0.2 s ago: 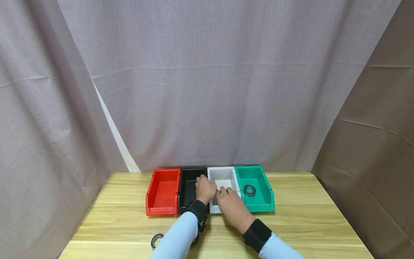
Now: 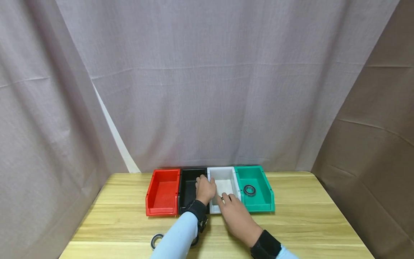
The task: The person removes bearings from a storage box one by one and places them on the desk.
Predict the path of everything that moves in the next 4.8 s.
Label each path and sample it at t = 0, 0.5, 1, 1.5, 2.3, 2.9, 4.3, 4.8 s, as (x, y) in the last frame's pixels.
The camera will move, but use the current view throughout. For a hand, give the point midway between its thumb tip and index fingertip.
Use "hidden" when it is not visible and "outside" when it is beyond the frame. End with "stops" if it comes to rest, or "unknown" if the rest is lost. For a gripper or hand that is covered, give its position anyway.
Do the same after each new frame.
black and silver ring bearing: (224, 201) (229, 211) (229, 220) (227, 228) (226, 229) (226, 229) (228, 232) (229, 234)
right hand: (228, 204) (232, 214) (232, 221) (233, 233) (232, 236) (231, 236) (230, 225) (249, 191)

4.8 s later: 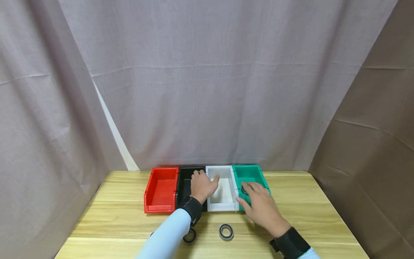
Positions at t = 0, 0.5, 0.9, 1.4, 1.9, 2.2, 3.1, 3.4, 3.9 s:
left hand: (218, 173) (225, 190) (227, 194) (233, 191) (242, 179) (244, 173) (243, 176) stops
right hand: (246, 190) (261, 193) (261, 191) (263, 193) (264, 194) (265, 194) (263, 195) (262, 195) (260, 197)

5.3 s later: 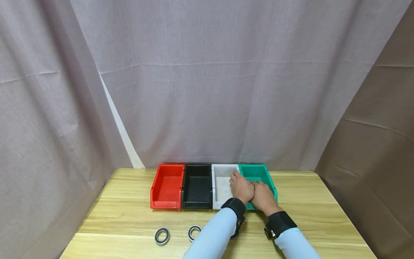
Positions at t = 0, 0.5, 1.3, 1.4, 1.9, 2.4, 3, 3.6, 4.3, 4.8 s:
black and silver ring bearing: hidden hidden hidden hidden hidden (256, 187) (264, 202) (264, 213) (263, 222) (263, 225)
right hand: (255, 187) (255, 187) (255, 188) (255, 187) (257, 186) (261, 185) (268, 200) (268, 211) (266, 220) (265, 224)

